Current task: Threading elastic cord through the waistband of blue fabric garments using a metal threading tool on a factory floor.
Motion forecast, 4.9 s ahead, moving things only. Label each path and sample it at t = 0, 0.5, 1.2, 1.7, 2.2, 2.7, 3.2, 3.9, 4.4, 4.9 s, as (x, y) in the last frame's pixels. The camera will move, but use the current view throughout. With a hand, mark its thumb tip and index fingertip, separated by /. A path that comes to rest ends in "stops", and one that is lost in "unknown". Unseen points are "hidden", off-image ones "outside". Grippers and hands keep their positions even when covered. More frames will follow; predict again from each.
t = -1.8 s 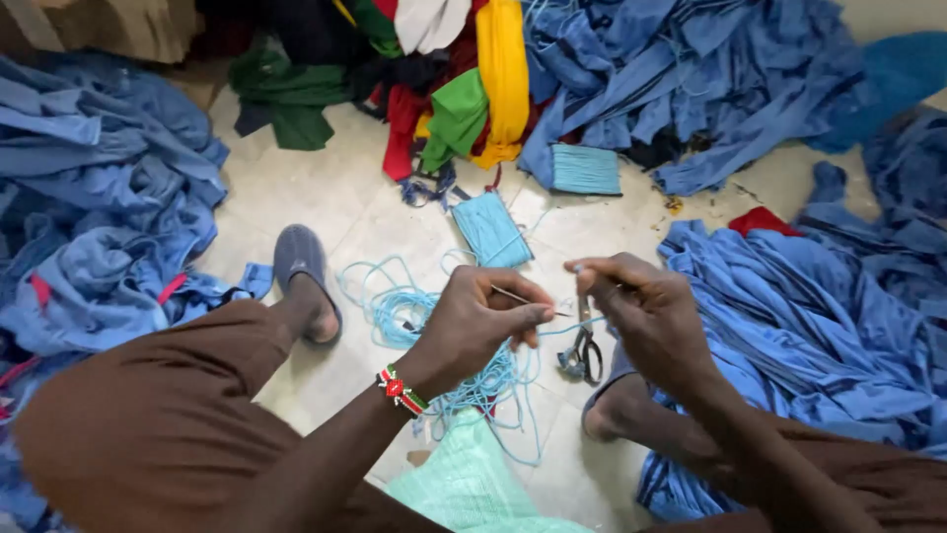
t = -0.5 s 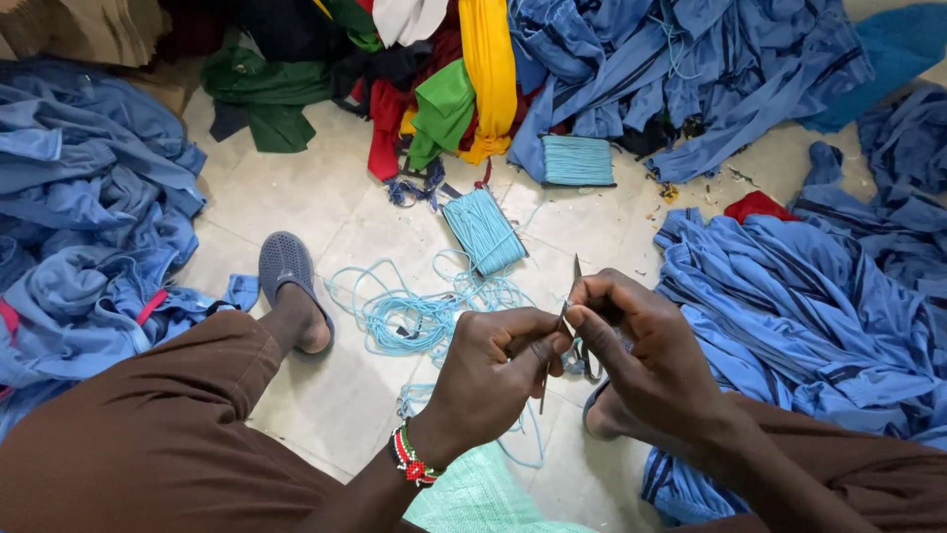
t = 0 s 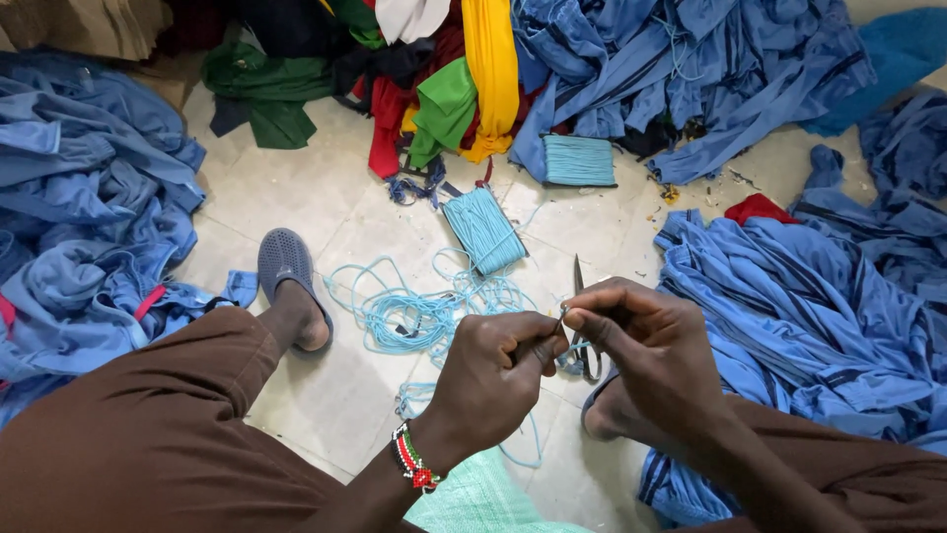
metal threading needle: (558, 326) (551, 337) (523, 326) (596, 320) (616, 304) (647, 279) (706, 231) (632, 238) (623, 209) (662, 258)
loose light blue cord: (429, 323) (435, 325) (452, 328) (512, 339) (478, 334) (484, 323) (663, 399) (487, 384) (499, 412) (483, 423)
blue garment with dark stripes: hidden hidden hidden hidden (852, 392) (817, 294) (665, 242) (512, 231) (626, 321) (539, 321)
left hand: (553, 350)/(570, 346) (556, 354)/(566, 338) (537, 324)/(544, 316) (564, 349)/(563, 306) (542, 340)/(542, 326) (536, 323)/(534, 323) (458, 218)/(487, 242) (520, 306)/(521, 268) (513, 301)/(551, 341) (475, 222)/(509, 245)
right hand: (569, 328)/(562, 318) (561, 340)/(554, 333) (672, 257)/(668, 235) (628, 419)/(618, 334) (871, 374)/(912, 393) (822, 272)/(841, 284) (684, 307)/(660, 252) (693, 241)/(666, 229) (655, 277)/(657, 226) (669, 259)/(678, 272)

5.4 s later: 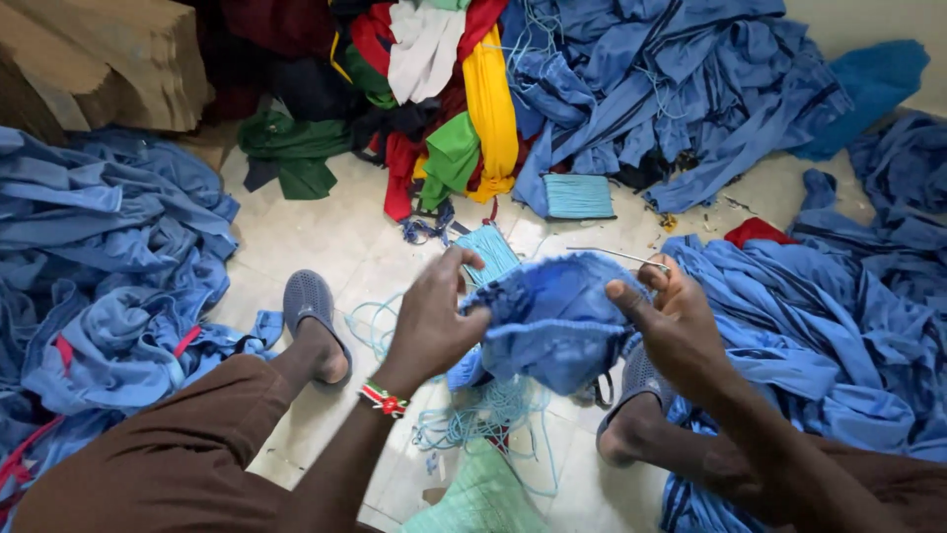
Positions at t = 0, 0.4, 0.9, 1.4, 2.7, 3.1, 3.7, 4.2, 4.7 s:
metal threading needle: (618, 255) (616, 262) (630, 278) (574, 315) hidden hidden hidden hidden hidden
loose light blue cord: (473, 412) (383, 328) (381, 311) (393, 321) stops
blue garment with dark stripes: (550, 323) (556, 353) (532, 365) (528, 375) (563, 362) (560, 383) (555, 355) (558, 356) (563, 363)
left hand: (476, 316)/(480, 271) (540, 318)/(551, 296) (536, 345)/(561, 295) (540, 357)/(572, 306) (503, 328)/(543, 305) (563, 333)/(565, 340) (531, 315)/(531, 307) (501, 329)/(540, 305) (524, 342)/(551, 292)
right hand: (607, 287)/(637, 289) (626, 267)/(643, 287) (698, 262)/(684, 311) (609, 289)/(618, 336) (630, 304)/(640, 312) (587, 301)/(561, 317) (587, 318)/(594, 311) (602, 297)/(596, 298) (570, 315)/(577, 296)

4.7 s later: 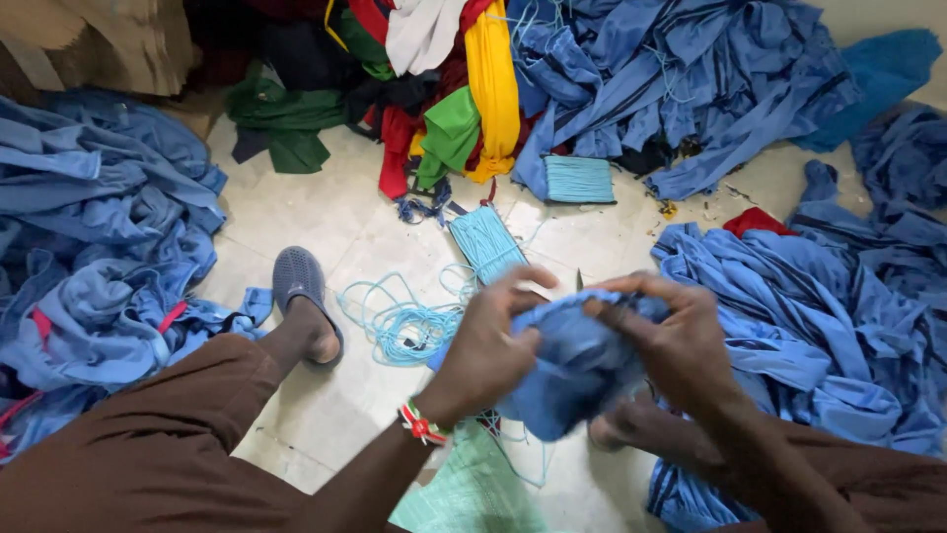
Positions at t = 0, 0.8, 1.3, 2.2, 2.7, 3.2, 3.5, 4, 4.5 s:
blue garment with dark stripes: (570, 363) (584, 381) (568, 343) (572, 396) (568, 375) (565, 365) (553, 387) (570, 377) (577, 377)
left hand: (530, 341)/(559, 289) (589, 337)/(595, 365) (569, 316)/(569, 353) (560, 339)/(567, 338) (541, 340)/(563, 335) (495, 337)/(532, 308) (559, 335)/(560, 343) (566, 339)/(564, 349) (577, 327)/(567, 367)
right hand: (577, 313)/(584, 293) (705, 284)/(594, 334) (619, 327)/(667, 314) (542, 340)/(550, 280) (599, 294)/(594, 301) (595, 300)/(600, 295) (543, 336)/(550, 275) (585, 313)/(604, 323) (677, 262)/(614, 331)

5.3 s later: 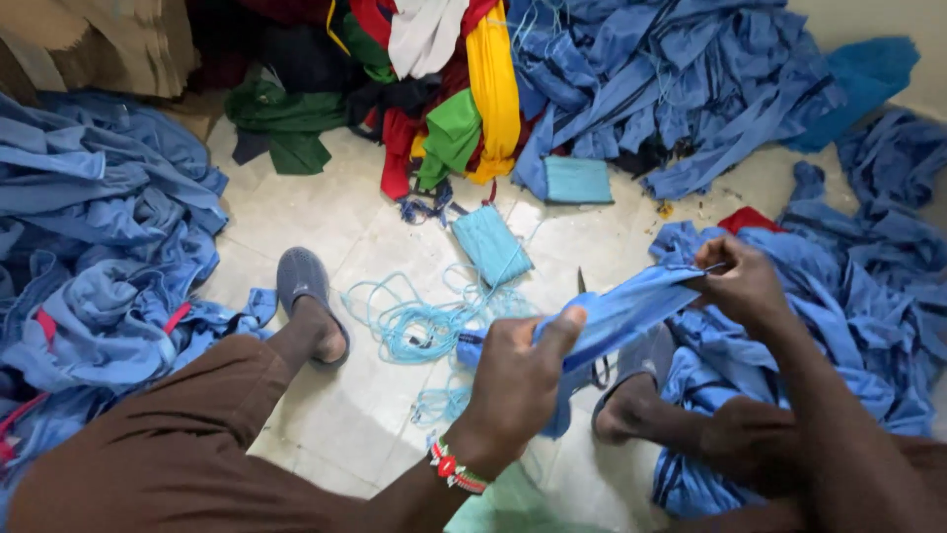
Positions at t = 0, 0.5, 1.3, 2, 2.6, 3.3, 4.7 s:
blue garment with dark stripes: (599, 329) (588, 357) (581, 366) (574, 379) (580, 380) (580, 384) (479, 388)
left hand: (585, 308)/(555, 379) (549, 306)/(559, 300) (569, 330)/(566, 320) (575, 335)/(577, 337) (579, 347)/(581, 343) (584, 329)/(589, 309) (555, 309)/(577, 309)
right hand: (683, 278)/(700, 261) (609, 304)/(621, 300) (621, 296)/(598, 306) (582, 312)/(585, 298) (584, 317)/(593, 322) (617, 312)/(615, 312) (541, 345)/(547, 302)

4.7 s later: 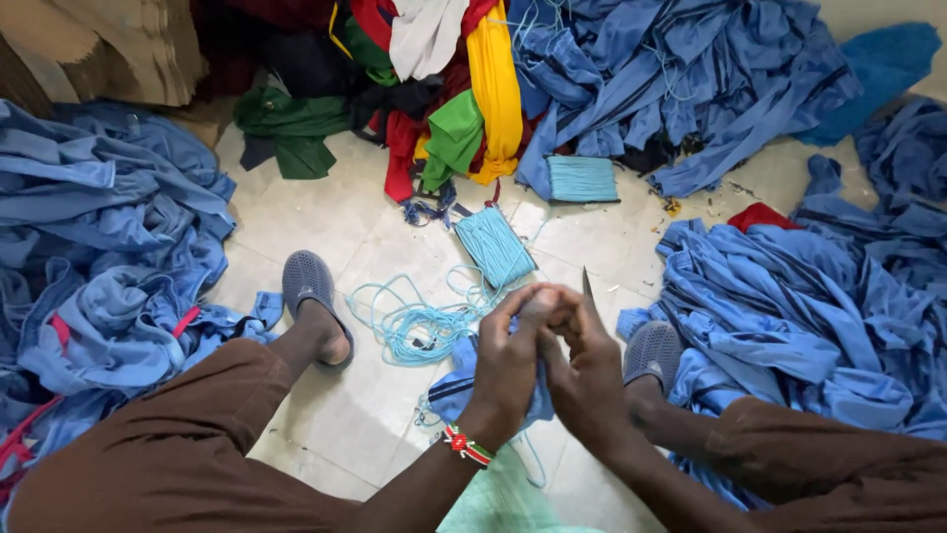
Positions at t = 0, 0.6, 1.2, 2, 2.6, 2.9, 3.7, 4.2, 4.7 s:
metal threading needle: hidden hidden hidden (673, 278) (858, 279) (558, 263) (599, 258) hidden hidden
loose light blue cord: (426, 329) (426, 329) (426, 329) (447, 326) (512, 344) (400, 323) stops
blue garment with dark stripes: (473, 382) (529, 400) (573, 346) (575, 361) (428, 330) (473, 313) (538, 364) (524, 363) (478, 335)
left hand: (546, 300)/(569, 298) (565, 309)/(557, 315) (551, 355)/(542, 329) (587, 369)/(571, 384) (387, 241)/(389, 277) (532, 336)/(547, 314) (527, 324)/(527, 313) (534, 330)/(515, 309) (378, 265)/(392, 269)
right hand: (536, 336)/(539, 292) (565, 308)/(538, 312) (701, 244)/(665, 261) (671, 270)/(668, 263) (840, 271)/(835, 276) (523, 299)/(564, 294) (604, 309)/(620, 312) (558, 300)/(576, 316) (553, 349)/(567, 339)

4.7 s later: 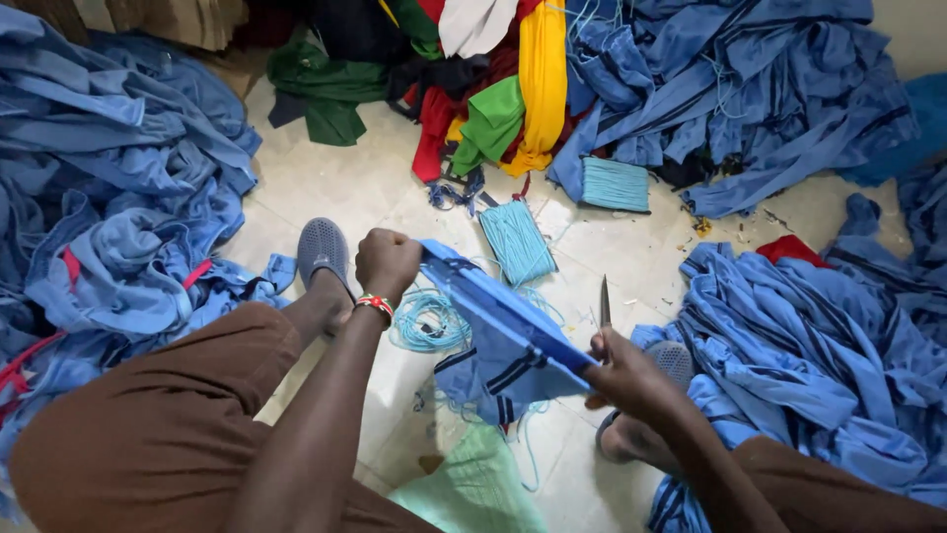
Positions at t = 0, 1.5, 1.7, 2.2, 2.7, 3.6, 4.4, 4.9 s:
loose light blue cord: (432, 318) (436, 313) (431, 310) (437, 321) (435, 340) (426, 317) (474, 326) (442, 306)
blue garment with dark stripes: (503, 338) (533, 339) (533, 339) (533, 339) (533, 339) (533, 339) hidden hidden
black-handled scissors: (605, 318) (597, 334) (594, 334) (617, 332) (483, 371) (417, 331) (441, 343) (480, 324)
left hand: (404, 253)/(418, 259) (523, 322)/(532, 324) (521, 315)/(537, 319) (492, 324)/(493, 332) (413, 314)/(419, 324) (420, 307)/(429, 326) (442, 321)/(450, 336) (484, 308)/(483, 321)
right hand: (576, 360)/(592, 351) (580, 376)/(605, 372) (585, 376)/(606, 367) (593, 365)/(629, 363) (498, 391)/(517, 412) (442, 367)/(452, 357) (665, 134)/(709, 112) (464, 365)/(491, 337)

